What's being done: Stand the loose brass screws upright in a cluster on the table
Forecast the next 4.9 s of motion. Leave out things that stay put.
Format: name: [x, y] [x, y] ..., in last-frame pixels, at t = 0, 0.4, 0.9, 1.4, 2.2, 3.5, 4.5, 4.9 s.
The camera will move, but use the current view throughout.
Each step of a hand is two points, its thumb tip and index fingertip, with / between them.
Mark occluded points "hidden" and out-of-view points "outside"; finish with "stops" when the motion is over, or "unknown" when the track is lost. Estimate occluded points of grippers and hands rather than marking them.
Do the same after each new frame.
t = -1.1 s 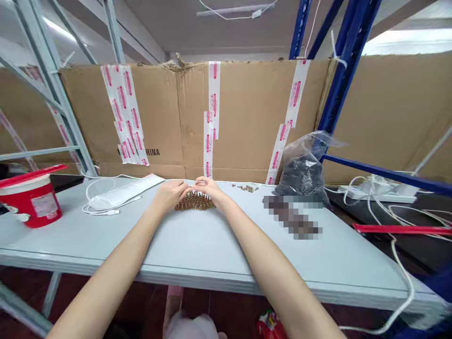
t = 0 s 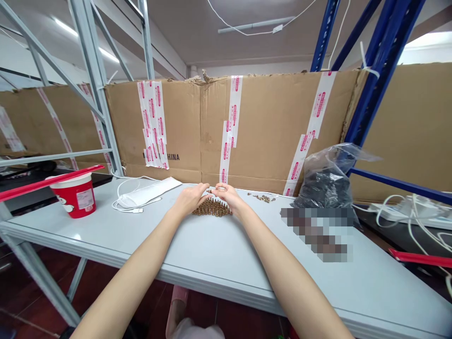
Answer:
brass screw: [210, 191] [209, 194] [198, 201] [192, 202] [186, 210] hidden hidden hidden
brass screw: hidden hidden hidden hidden hidden hidden [233, 197] [225, 186]
left hand: [210, 195]/[207, 191] [207, 194]/[205, 196] [190, 181]/[189, 182] [187, 182]/[185, 185] [188, 184]/[188, 185] [171, 189]/[171, 191] [170, 184]/[170, 185] [200, 188]/[200, 183]
right hand: [211, 191]/[216, 189] [209, 195]/[207, 192] [199, 203]/[198, 201] [193, 200]/[193, 201] [187, 205]/[186, 209] [226, 189]/[223, 191] [234, 197]/[232, 198] [225, 186]/[226, 185]

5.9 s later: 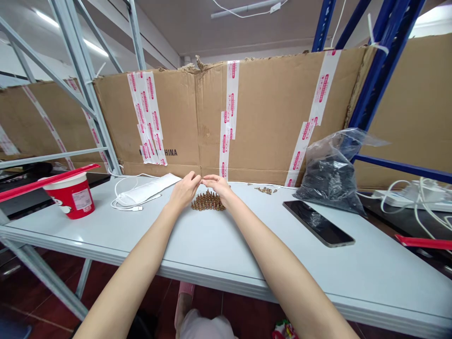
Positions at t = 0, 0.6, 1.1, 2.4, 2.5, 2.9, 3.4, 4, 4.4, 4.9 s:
brass screw: [201, 181] [203, 182] [203, 182] [207, 181] [201, 182] [195, 186] [188, 193] [187, 205] stops
left hand: [202, 182]/[201, 183] [203, 183]/[201, 184] [203, 184]/[200, 185] [192, 176]/[193, 180] [190, 176]/[191, 179] [179, 176]/[178, 179] [171, 185]/[173, 183] [173, 193]/[177, 193] stops
right hand: [202, 181]/[204, 179] [204, 182]/[204, 180] [203, 184]/[207, 181] [207, 182]/[204, 177] [207, 186]/[201, 184] [200, 188]/[194, 188] [191, 186]/[190, 188] [186, 203]/[188, 205] [185, 204]/[187, 207] [187, 199]/[188, 201]

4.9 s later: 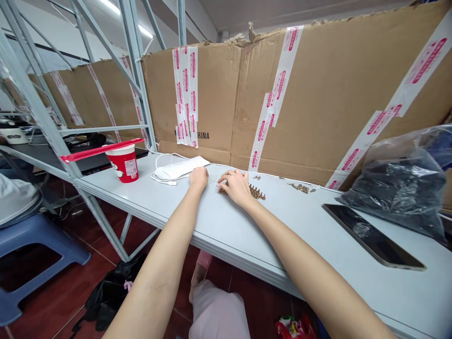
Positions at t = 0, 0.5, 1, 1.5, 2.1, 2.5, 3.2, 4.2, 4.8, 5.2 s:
brass screw: hidden [270, 180] [258, 178] [265, 183] [254, 173] [252, 172] [253, 175] [253, 176] [250, 174] [255, 170]
left hand: [204, 176]/[207, 176] [203, 172]/[207, 172] [203, 169]/[207, 170] [208, 168]/[211, 169] [252, 176]/[253, 174] [246, 175]/[247, 177] [246, 178]/[248, 178] [248, 181]/[244, 178] [239, 174]/[242, 176] [227, 158]/[224, 160]
right hand: [218, 182]/[219, 184] [275, 181]/[270, 176] [264, 180]/[259, 177] [269, 183]/[265, 184] [254, 175]/[254, 170] [254, 176]/[253, 170] [254, 176]/[259, 165] [257, 176]/[265, 172] [252, 178]/[259, 172] [258, 173]/[255, 168]

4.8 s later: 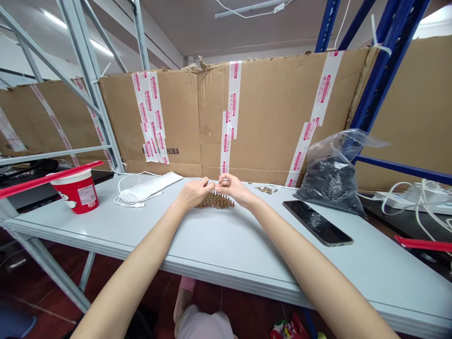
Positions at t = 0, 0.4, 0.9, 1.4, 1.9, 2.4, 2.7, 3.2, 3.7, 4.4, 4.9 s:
brass screw: [215, 186] [219, 181] [217, 182] [214, 189] [212, 194] [211, 203] [213, 206] [213, 206] hidden hidden hidden
left hand: [206, 186]/[209, 187] [193, 173]/[191, 174] [191, 180]/[191, 179] [186, 188]/[185, 190] [188, 196]/[187, 196] [186, 192]/[187, 192] [187, 190]/[187, 191] [188, 189]/[186, 191] stops
right hand: [214, 189]/[221, 182] [222, 183]/[219, 179] [221, 185]/[219, 182] [215, 187]/[212, 189] [213, 195]/[214, 194] [211, 201]/[213, 203] [213, 202]/[215, 205] [213, 202]/[214, 205] [217, 195]/[217, 195] [263, 192]/[260, 194] [256, 188]/[255, 190]

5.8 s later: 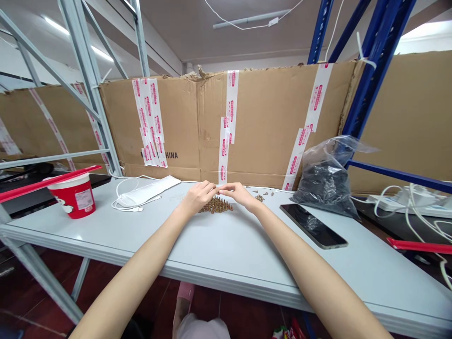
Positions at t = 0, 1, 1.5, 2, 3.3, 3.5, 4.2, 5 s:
left hand: [214, 193]/[218, 190] [212, 191]/[214, 191] [217, 194]/[213, 193] [213, 192]/[208, 195] [210, 191]/[210, 193] [212, 189]/[209, 192] [213, 191]/[214, 192] [209, 183]/[203, 194]

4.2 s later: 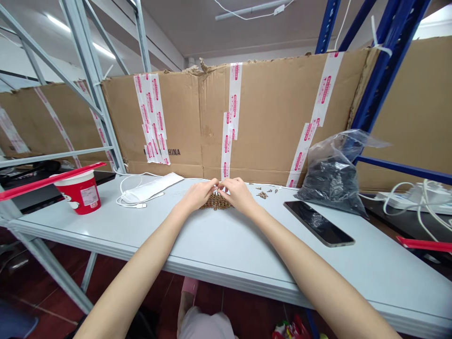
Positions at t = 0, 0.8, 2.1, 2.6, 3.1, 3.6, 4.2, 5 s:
brass screw: [218, 190] [222, 192] [225, 187] [207, 175] [206, 186] [205, 189] hidden hidden
left hand: [216, 188]/[216, 188] [211, 180]/[206, 191] [187, 184]/[189, 185] [183, 181]/[186, 181] stops
right hand: [220, 190]/[219, 190] [224, 190]/[221, 192] [226, 187]/[225, 186] [208, 173]/[209, 176] [205, 183]/[205, 187] [204, 187]/[204, 189] [217, 180]/[214, 182] [188, 183]/[191, 179]

